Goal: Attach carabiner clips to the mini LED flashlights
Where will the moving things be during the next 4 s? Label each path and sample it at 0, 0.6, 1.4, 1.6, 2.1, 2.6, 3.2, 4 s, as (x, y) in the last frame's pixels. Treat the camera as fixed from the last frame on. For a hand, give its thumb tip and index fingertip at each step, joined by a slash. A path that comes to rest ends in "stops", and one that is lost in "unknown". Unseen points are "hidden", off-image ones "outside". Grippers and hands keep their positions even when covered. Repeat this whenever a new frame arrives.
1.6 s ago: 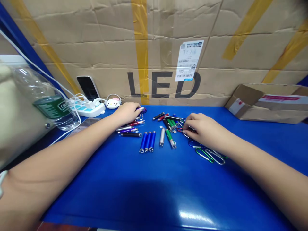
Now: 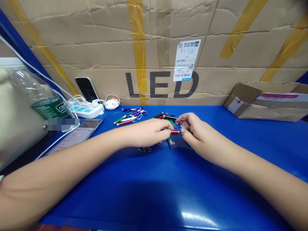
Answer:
red mini flashlight: (174, 132) (167, 119) (166, 124) (172, 126) (167, 130) (166, 128) (159, 116) hidden
red carabiner: (183, 124) (182, 125) (181, 121) (180, 120) (180, 119) (179, 118) (174, 117) hidden
left hand: (170, 133)/(173, 137) (179, 127)/(169, 129) (176, 129)/(168, 135) (178, 130)/(172, 138) (177, 127)/(162, 136) (172, 125)/(159, 132) (165, 110)/(163, 123) (152, 117)/(149, 117)
right hand: (181, 129)/(177, 124) (181, 132)/(175, 126) (182, 127)/(185, 128) (182, 127)/(186, 128) (182, 125)/(186, 126) (178, 124)/(183, 125) (179, 124)/(182, 124) (179, 128)/(180, 131)

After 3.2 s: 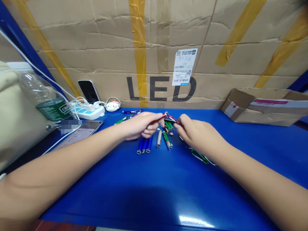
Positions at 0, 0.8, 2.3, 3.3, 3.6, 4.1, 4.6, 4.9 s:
red mini flashlight: (158, 119) hidden (127, 112) stops
red mini flashlight: (160, 120) (160, 120) (160, 119) (165, 129) (163, 128) (160, 125) (168, 125) (171, 125)
left hand: (164, 113)/(162, 125) (151, 119)/(149, 119) (174, 120)/(170, 121) (176, 138)/(167, 133) (169, 133)/(171, 136) (171, 131)/(162, 126) (169, 128)/(173, 122) (173, 129)/(171, 124)
right hand: (177, 126)/(180, 126) (177, 130)/(178, 133) (179, 120)/(180, 127) (176, 131)/(177, 130) (176, 130)/(177, 129) (178, 127)/(179, 125) stops

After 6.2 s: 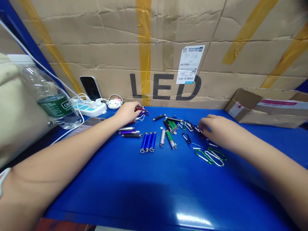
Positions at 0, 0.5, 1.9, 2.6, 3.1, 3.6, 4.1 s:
red mini flashlight: hidden (127, 122) (169, 120) (171, 125) (176, 131) (180, 124) (142, 109)
red carabiner: (204, 137) (206, 135) (180, 126) (179, 128) (182, 126) (184, 123) (147, 112)
left hand: (141, 111)/(141, 109) (140, 116)/(138, 117) (180, 128)/(171, 130) (176, 125)/(167, 128) (185, 136)/(173, 144) (182, 124)/(179, 135) (145, 111)/(146, 110)
right hand: (203, 128)/(200, 130) (205, 137)/(205, 137) (181, 125)/(179, 127) (180, 133)/(182, 132) (182, 131)/(182, 130) (183, 131)/(182, 131) (188, 129)/(187, 130)

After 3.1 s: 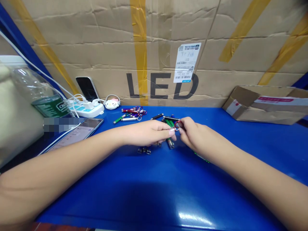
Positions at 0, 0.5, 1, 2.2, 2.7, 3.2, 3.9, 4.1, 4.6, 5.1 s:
red mini flashlight: (172, 130) (176, 124) (139, 109) (140, 111) hidden hidden hidden hidden hidden hidden
red carabiner: (179, 125) (181, 123) (144, 112) (146, 115) hidden hidden hidden hidden hidden hidden
green mini flashlight: (170, 142) (170, 142) (170, 142) (172, 130) (168, 129) (169, 126) (175, 127) (176, 125) (143, 107) hidden
green carabiner: (202, 155) (202, 155) (202, 155) (183, 137) (178, 131) (178, 126) (181, 122) (182, 121) (148, 107) hidden
left hand: (182, 136)/(169, 144) (178, 123)/(176, 134) (143, 111)/(144, 109) (172, 134)/(176, 132) (179, 131)/(169, 135) (173, 131)/(171, 133) (180, 131)/(175, 128) (179, 125)/(175, 125) (147, 107)/(148, 104) (150, 113)/(153, 113)
right hand: (180, 131)/(180, 130) (180, 130)/(180, 131) (185, 128)/(185, 129) (184, 140)/(191, 146) (177, 138)/(177, 137) (182, 133)/(183, 134) (183, 130)/(185, 132) (184, 129)/(185, 131) (193, 123)/(194, 126) (207, 139)/(205, 141)

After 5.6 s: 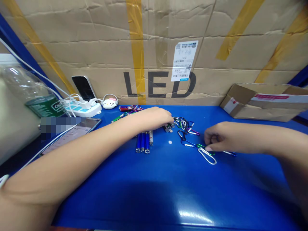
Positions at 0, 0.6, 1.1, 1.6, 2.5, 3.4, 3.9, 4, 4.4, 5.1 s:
green mini flashlight: (168, 122) (170, 120) (167, 136) (155, 127) (159, 136) (138, 106) (141, 111) hidden hidden hidden
green carabiner: (206, 150) (192, 131) (178, 138) (169, 128) (173, 129) (143, 108) hidden hidden hidden hidden
green carabiner: hidden hidden hidden hidden hidden hidden hidden (181, 125) (183, 115) (184, 116)
left hand: (164, 122)/(170, 125) (172, 124)/(174, 122) (176, 146)/(171, 139) (169, 128)/(165, 132) (173, 138)/(170, 137) (141, 108)/(142, 102) (146, 112)/(149, 108) (155, 117)/(158, 116) (184, 118)/(181, 123) (174, 120)/(179, 121)
right hand: (212, 147)/(212, 152) (195, 132)/(193, 131) (170, 129)/(173, 134) (169, 135)/(167, 125) (176, 135)/(177, 136) (185, 123)/(183, 124) (184, 126)/(185, 128) (185, 127)/(187, 129) (185, 122)/(185, 118) (186, 122)/(189, 121)

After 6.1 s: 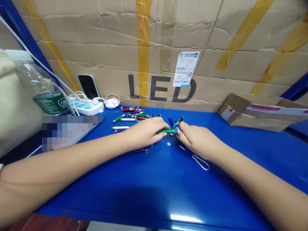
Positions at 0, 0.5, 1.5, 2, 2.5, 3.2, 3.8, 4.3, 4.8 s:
green mini flashlight: (167, 132) (162, 131) (162, 130) (166, 126) (154, 111) (142, 116) stops
green carabiner: (177, 126) (174, 127) (177, 124) (177, 123) (167, 115) hidden hidden hidden hidden
blue mini flashlight: hidden hidden hidden hidden (148, 142) (148, 142) (148, 142) (155, 150) (162, 137)
blue carabiner: hidden hidden hidden hidden hidden (181, 145) (173, 135) (170, 138) (171, 134)
left hand: (166, 134)/(169, 131) (162, 135)/(166, 130) (163, 133)/(167, 128) (163, 126)/(164, 123) (155, 113)/(155, 109) (136, 113)/(142, 113) (147, 138)/(153, 142) (153, 150)/(158, 149) (158, 137)/(163, 137)
right hand: (177, 132)/(180, 134) (175, 135)/(177, 138) (177, 132)/(178, 134) (174, 131)/(177, 134) (173, 127)/(177, 133) (181, 145)/(184, 146) (175, 139)/(176, 142) (169, 141)/(166, 136) (172, 136)/(168, 137)

